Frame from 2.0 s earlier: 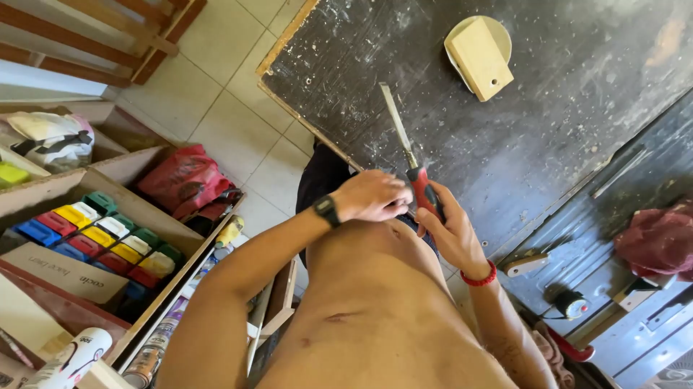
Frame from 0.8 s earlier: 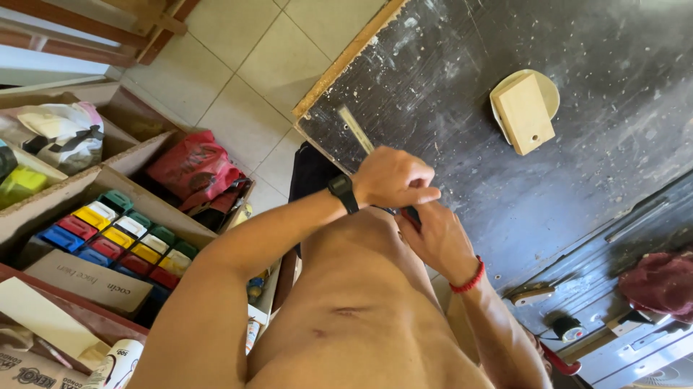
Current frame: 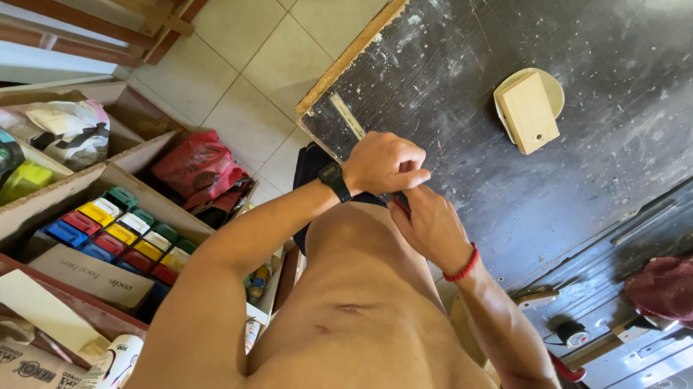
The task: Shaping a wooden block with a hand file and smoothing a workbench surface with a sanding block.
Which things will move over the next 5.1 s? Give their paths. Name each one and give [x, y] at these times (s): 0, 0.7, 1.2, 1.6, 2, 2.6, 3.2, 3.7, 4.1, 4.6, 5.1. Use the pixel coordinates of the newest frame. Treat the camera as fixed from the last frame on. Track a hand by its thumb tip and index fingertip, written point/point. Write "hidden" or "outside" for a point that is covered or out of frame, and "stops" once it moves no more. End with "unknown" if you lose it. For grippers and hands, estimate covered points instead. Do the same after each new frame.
chisel with red and black handle: [360, 134] [358, 136] [356, 138] [354, 138] [362, 131] [400, 106] [407, 94] [412, 100] stops
left hand: [431, 174]/[407, 175] [425, 181]/[402, 179] [423, 187]/[393, 182] [423, 188]/[390, 187] [430, 185]/[400, 178] [472, 162]/[430, 157] [485, 145]/[441, 145] [493, 158]/[448, 153] stops
right hand: [393, 209]/[403, 200] [385, 212]/[397, 204] [380, 214]/[390, 207] [376, 215]/[386, 208] [383, 208]/[395, 202] [409, 183]/[421, 182] [423, 170]/[436, 170] [430, 180]/[441, 178] [427, 177]/[438, 177] [430, 178]/[440, 182] [430, 179]/[439, 183]

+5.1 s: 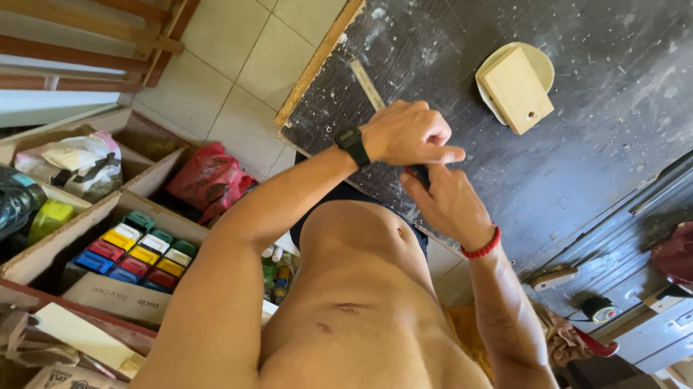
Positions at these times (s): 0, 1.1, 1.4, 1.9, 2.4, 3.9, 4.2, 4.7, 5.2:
chisel with red and black handle: [378, 105] [370, 93] [372, 91] [371, 88] [373, 87] [373, 89] [373, 86] stops
left hand: [466, 155]/[423, 154] [449, 146]/[415, 147] [446, 144]/[414, 143] [444, 138]/[412, 142] [450, 137]/[411, 136] [442, 134]/[409, 136] [443, 131]/[411, 137] [446, 129]/[414, 132] [448, 132]/[416, 131]
right hand: [409, 180]/[421, 181] [396, 170]/[412, 169] [393, 167]/[409, 164] [395, 165]/[409, 167] [394, 164]/[410, 164] [391, 165]/[407, 163] [391, 163]/[406, 159] [394, 161]/[410, 160] [396, 161]/[412, 159]

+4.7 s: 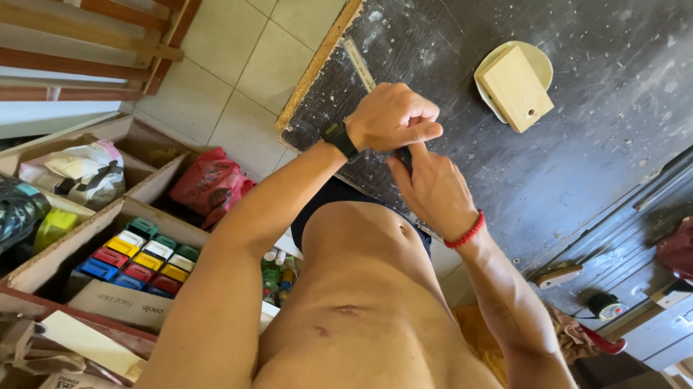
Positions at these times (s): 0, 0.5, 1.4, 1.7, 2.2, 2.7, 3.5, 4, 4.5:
chisel with red and black handle: [369, 85] [371, 85] [374, 85] [375, 86] [374, 87] [369, 85] [372, 89] [391, 90] [393, 92]
left hand: [445, 128]/[413, 133] [446, 131]/[415, 131] [453, 133]/[419, 136] [454, 136]/[420, 134] [452, 138]/[419, 137] [449, 135]/[415, 136] [448, 139]/[416, 136] [465, 147]/[433, 139] [469, 144]/[436, 143]
right hand: [394, 162]/[410, 160] [396, 161]/[412, 159] [398, 163]/[414, 162] [401, 165]/[418, 162] [399, 167]/[416, 166] [395, 166]/[412, 162] [398, 167]/[413, 166] [410, 168]/[426, 169] [412, 169]/[430, 171]

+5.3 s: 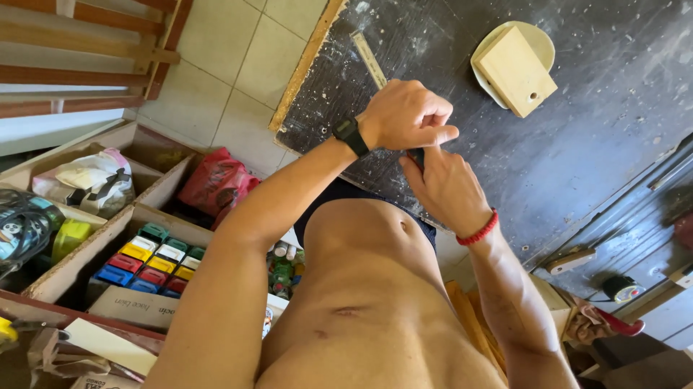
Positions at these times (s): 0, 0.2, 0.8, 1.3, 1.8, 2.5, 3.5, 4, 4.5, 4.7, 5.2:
chisel with red and black handle: [381, 82] [382, 83] [383, 73] [381, 82] [384, 64] [385, 57] [383, 61] [384, 60] [387, 59] [385, 56] [384, 51]
left hand: [458, 136]/[427, 131] [459, 138]/[428, 133] [456, 129]/[424, 125] [444, 142]/[419, 140] [458, 121]/[425, 120] [461, 107]/[424, 107] [462, 110]/[425, 112] [465, 110]/[427, 112] [467, 108]/[426, 105] [465, 107]/[428, 107] [471, 99]/[424, 98]
right hand: [408, 163]/[424, 161] [410, 165]/[425, 163] [402, 154]/[420, 157] [395, 164]/[408, 167] [401, 147]/[420, 152] [404, 140]/[420, 139] [403, 142]/[426, 145] [405, 140]/[429, 146] [406, 140]/[429, 140] [404, 140]/[428, 142] [421, 175]/[424, 124]

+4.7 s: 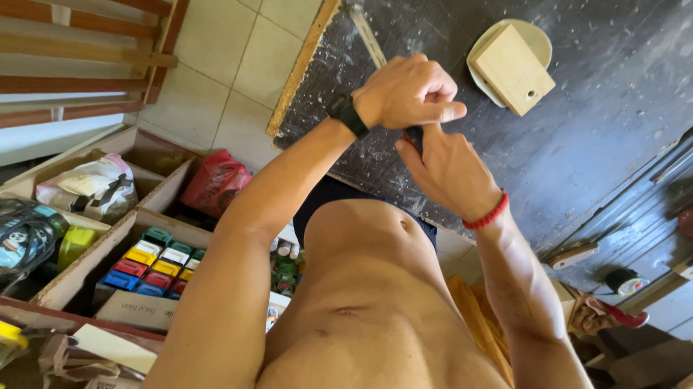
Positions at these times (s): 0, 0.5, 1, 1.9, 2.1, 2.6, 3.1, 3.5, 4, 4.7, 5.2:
right hand: [402, 144]/[426, 146] [419, 180]/[420, 129] [408, 166]/[406, 166] [417, 157]/[408, 159] [425, 158]/[412, 163] [421, 163]/[410, 165] [419, 164]/[412, 157] [419, 158]/[422, 144] [428, 162]/[436, 136] [418, 162]/[428, 132] [430, 158]/[438, 128]

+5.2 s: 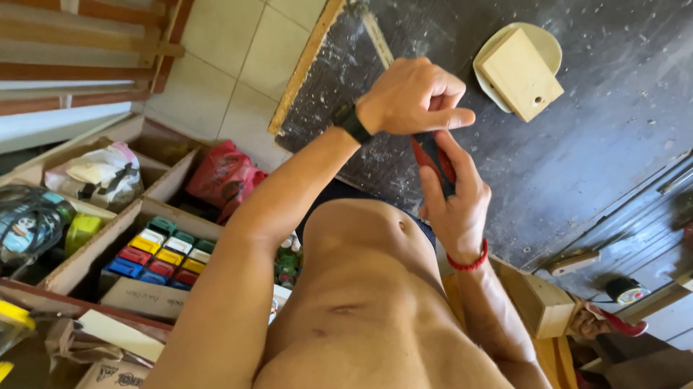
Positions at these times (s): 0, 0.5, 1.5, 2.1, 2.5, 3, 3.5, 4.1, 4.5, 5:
chisel with red and black handle: [388, 62] [388, 59] [401, 40] [389, 33] stops
left hand: [475, 117]/[433, 114] [471, 116]/[431, 112] [481, 101]/[442, 100] [472, 93]/[429, 90] [466, 98]/[430, 97] [457, 106]/[427, 96] [454, 115]/[424, 102] [452, 117]/[423, 105] [464, 115]/[422, 96] [458, 114]/[421, 99]
right hand: [429, 167]/[439, 137] [427, 167]/[440, 134] [430, 148]/[428, 129] [423, 145]/[426, 164] [418, 147]/[418, 164] [406, 150]/[406, 159] [410, 152]/[410, 161] [404, 151]/[410, 161] [402, 149]/[410, 158] [404, 150]/[419, 164]

